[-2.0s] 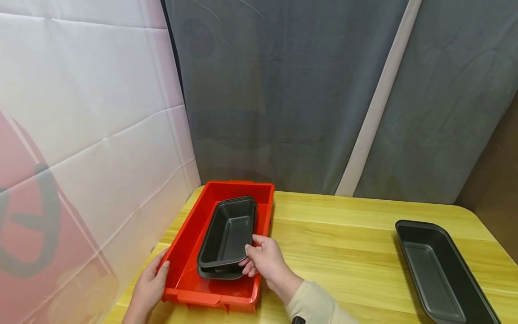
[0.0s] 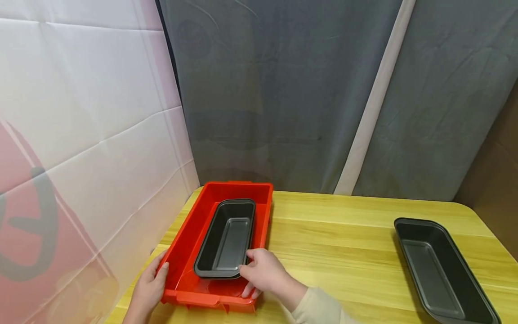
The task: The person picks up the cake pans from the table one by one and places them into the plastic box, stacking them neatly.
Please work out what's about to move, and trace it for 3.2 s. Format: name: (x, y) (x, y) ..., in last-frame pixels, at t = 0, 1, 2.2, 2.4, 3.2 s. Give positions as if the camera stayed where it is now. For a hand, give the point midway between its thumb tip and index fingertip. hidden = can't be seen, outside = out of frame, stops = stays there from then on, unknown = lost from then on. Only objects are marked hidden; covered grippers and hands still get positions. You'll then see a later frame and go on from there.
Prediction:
right hand: (230, 258) (244, 277) (329, 262) (341, 266) (394, 275)

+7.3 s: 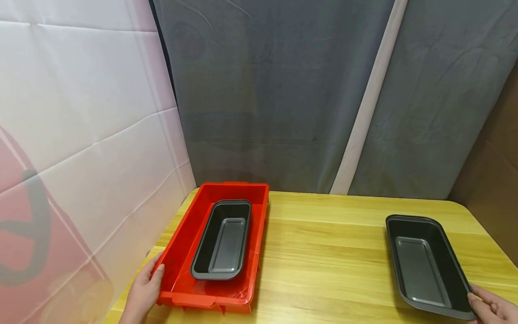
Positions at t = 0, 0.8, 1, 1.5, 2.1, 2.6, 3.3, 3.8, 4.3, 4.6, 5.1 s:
dark gray rectangular cake pan: hidden hidden (417, 256) (403, 250) (395, 245) (387, 242) (376, 240) (365, 237) (355, 236) (350, 235) (343, 234)

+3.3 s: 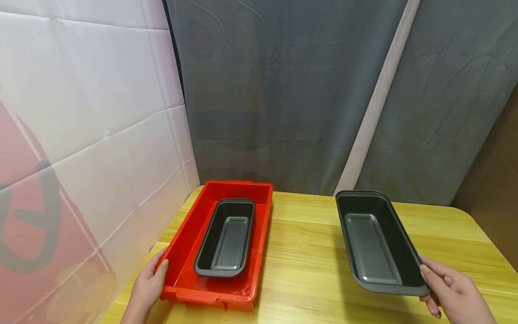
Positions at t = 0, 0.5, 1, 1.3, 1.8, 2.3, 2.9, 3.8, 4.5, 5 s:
dark gray rectangular cake pan: (379, 242) (368, 239) (358, 238) (354, 237) (346, 235) (341, 234) (334, 233) (321, 231) (313, 231) (307, 231)
right hand: (404, 260) (391, 255) (381, 252) (377, 250) (369, 246) (365, 245) (355, 243) (340, 238) (332, 238) (325, 236)

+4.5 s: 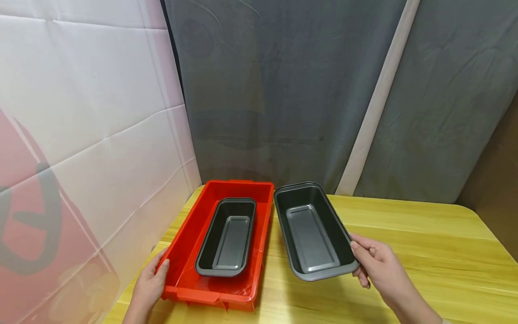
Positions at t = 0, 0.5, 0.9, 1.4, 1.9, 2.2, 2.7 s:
dark gray rectangular cake pan: (314, 230) (308, 230) (302, 230) (293, 230) (283, 230) (278, 231) hidden
right hand: (333, 237) (326, 236) (320, 235) (311, 235) (300, 233) (294, 233) unknown

